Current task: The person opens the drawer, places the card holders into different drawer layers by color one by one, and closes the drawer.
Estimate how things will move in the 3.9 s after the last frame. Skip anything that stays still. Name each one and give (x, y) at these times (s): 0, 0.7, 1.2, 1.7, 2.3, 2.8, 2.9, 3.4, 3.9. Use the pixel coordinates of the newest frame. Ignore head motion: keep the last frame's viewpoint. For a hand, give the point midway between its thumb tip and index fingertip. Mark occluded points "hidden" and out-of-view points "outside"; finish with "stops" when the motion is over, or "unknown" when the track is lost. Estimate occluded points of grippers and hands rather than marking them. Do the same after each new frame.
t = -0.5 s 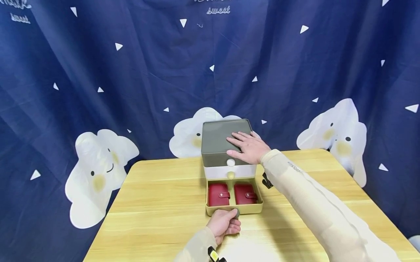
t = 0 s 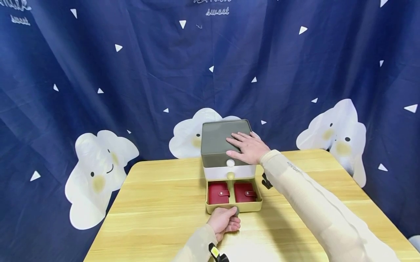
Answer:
yellow plastic drawer: (234, 198) (234, 194) (232, 192) (231, 188) (231, 185) (230, 183) (231, 183) (231, 182) hidden
left hand: (238, 213) (238, 206) (236, 200) (235, 195) (234, 191) stops

